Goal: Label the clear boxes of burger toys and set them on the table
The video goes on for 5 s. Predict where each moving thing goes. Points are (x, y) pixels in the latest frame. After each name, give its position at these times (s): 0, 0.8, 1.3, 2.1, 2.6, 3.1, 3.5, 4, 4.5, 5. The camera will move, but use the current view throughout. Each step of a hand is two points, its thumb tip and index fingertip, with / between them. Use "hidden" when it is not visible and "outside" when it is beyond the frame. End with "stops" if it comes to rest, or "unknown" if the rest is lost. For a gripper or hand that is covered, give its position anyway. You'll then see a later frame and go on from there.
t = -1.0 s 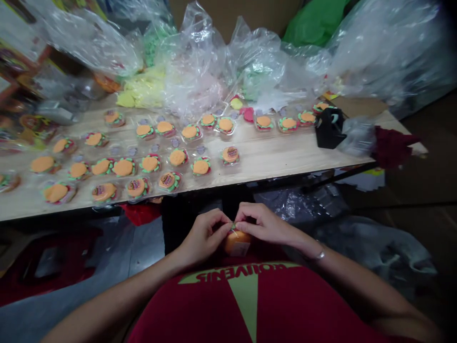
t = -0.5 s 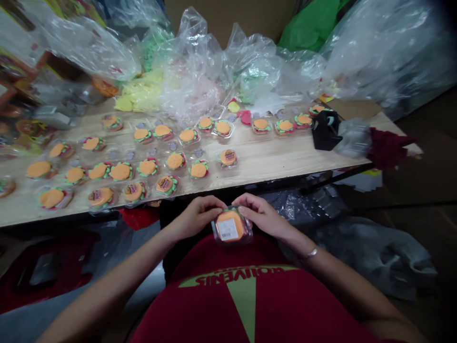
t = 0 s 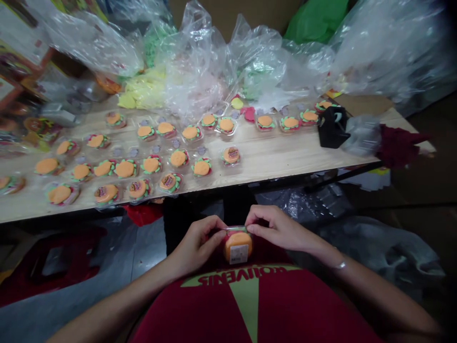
clear box with burger toy: (238, 246) (231, 206) (227, 212) (246, 195) (255, 179) (262, 164) (258, 158) (269, 153) (256, 141) (247, 130)
clear box with burger toy: (289, 124) (289, 124) (289, 124) (289, 124) (289, 124) (289, 124) (289, 124) (289, 124) (289, 124) (278, 167)
left hand: (227, 231)/(228, 237) (242, 217)/(236, 192) (221, 203)/(225, 194) (253, 183)/(245, 178) unknown
right hand: (250, 227)/(249, 231) (240, 199)/(241, 202) (240, 204)/(243, 206) (268, 178)/(264, 181) (346, 117)/(344, 123) (336, 129)/(330, 136) (281, 162)/(282, 172) (286, 151)/(283, 160) unknown

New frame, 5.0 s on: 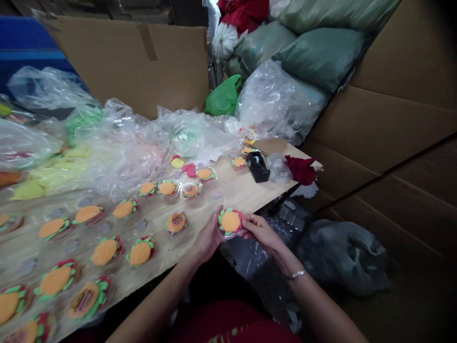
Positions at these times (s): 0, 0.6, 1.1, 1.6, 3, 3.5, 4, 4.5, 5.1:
clear box with burger toy: (230, 222) (206, 279) outside outside outside outside outside outside outside
left hand: (219, 214)/(225, 210) (193, 274)/(200, 263) outside/(188, 319) outside/(181, 330) (181, 324)/(189, 310) outside/(185, 326) outside outside outside
right hand: (242, 220)/(243, 226) (215, 269)/(217, 264) outside (209, 325)/(196, 323) (202, 321)/(209, 325) (200, 313)/(204, 317) outside (207, 336)/(204, 341) (195, 320)/(196, 325)

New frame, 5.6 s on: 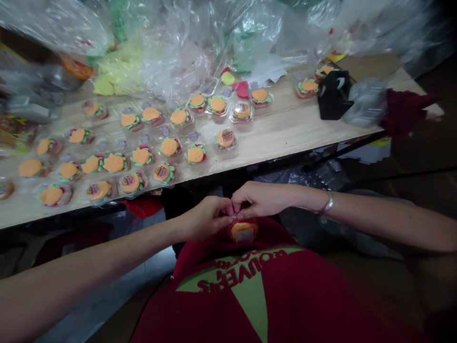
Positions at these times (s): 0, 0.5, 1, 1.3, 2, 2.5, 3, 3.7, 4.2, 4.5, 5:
clear box with burger toy: (243, 231) (244, 226) (243, 227) (246, 225) (247, 226) (248, 229) (240, 221) (238, 222) (241, 195) (247, 208) (230, 212)
left hand: (236, 219)/(233, 224) (234, 215)/(233, 219) (231, 214)/(229, 219) (234, 210)/(235, 215) (235, 213)/(234, 218) (237, 216)/(235, 220) (241, 204)/(237, 210) (243, 201)/(238, 207) (228, 204)/(235, 204) (234, 244)/(246, 232) (229, 190)/(227, 196)
right hand: (237, 218)/(240, 221) (238, 214)/(242, 215) (240, 212)/(242, 214) (243, 210)/(247, 212) (242, 212)/(245, 215) (238, 212)/(238, 216) (247, 203)/(247, 208) (245, 201)/(244, 204) (248, 183)/(242, 191) (246, 193)/(246, 196) (247, 209)/(246, 207)

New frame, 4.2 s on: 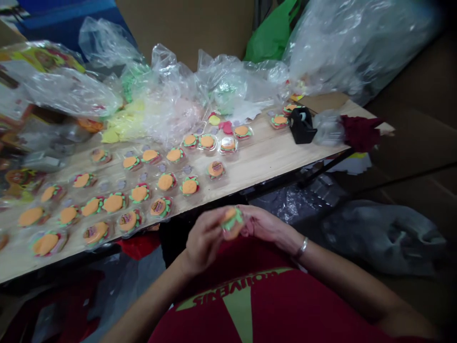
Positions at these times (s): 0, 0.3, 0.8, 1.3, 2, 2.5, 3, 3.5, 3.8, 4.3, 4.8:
clear box with burger toy: (232, 222) (239, 234) (224, 240) (232, 242) (236, 235) (230, 204) (232, 207) (234, 222) (232, 220) (235, 229) (240, 192)
left hand: (220, 233)/(225, 232) (229, 275)/(239, 261) (221, 219)/(220, 224) (235, 221)/(239, 225) (242, 216)/(245, 226) (225, 183)/(230, 188) (227, 183)/(229, 190) (233, 201)/(233, 210) (231, 199)/(231, 208) (239, 211)/(234, 219) (240, 184)/(235, 177)
right hand: (238, 210)/(234, 218) (238, 219)/(239, 223) (240, 236)/(239, 234) (247, 235)/(247, 232) (305, 133)/(300, 135) unknown

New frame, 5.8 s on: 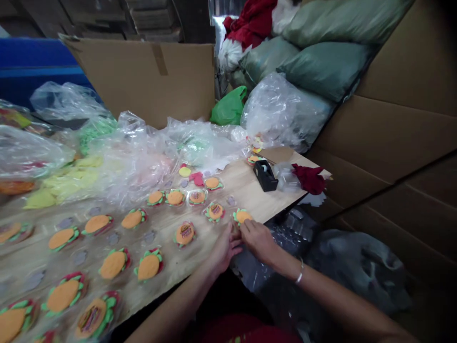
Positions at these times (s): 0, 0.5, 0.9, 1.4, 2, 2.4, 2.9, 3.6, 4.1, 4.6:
clear box with burger toy: (242, 218) (236, 273) outside outside outside outside outside outside (219, 341) outside
left hand: (234, 222)/(241, 228) (227, 266)/(230, 256) (204, 333)/(215, 318) outside outside (187, 339)/(193, 333) outside outside (204, 324)/(207, 314) outside
right hand: (244, 231)/(242, 230) (257, 254)/(252, 246) outside outside outside/(215, 339) (194, 337)/(198, 338) (214, 337)/(215, 341) outside (223, 310)/(228, 316) outside

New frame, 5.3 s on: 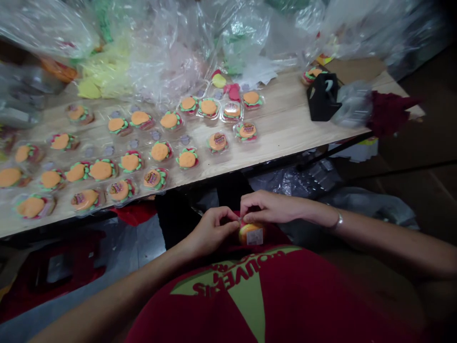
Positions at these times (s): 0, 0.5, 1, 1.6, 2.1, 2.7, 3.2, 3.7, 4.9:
clear box with burger toy: (251, 233) (247, 232) (253, 239) (250, 233) (251, 235) (255, 227) (252, 221) (251, 223) (247, 221)
left hand: (243, 224)/(240, 227) (239, 222)/(237, 224) (245, 231)/(237, 230) (242, 225)/(238, 226) (243, 223)/(239, 226) (246, 218)/(249, 220) (242, 209)/(243, 213) (240, 210)/(240, 215) (236, 209)/(239, 216)
right hand: (246, 220)/(245, 224) (243, 217)/(244, 224) (244, 227)/(246, 230) (244, 221)/(245, 224) (246, 220)/(246, 223) (253, 212)/(252, 217) (248, 204)/(247, 208) (250, 207)/(249, 213) (253, 204)/(252, 208)

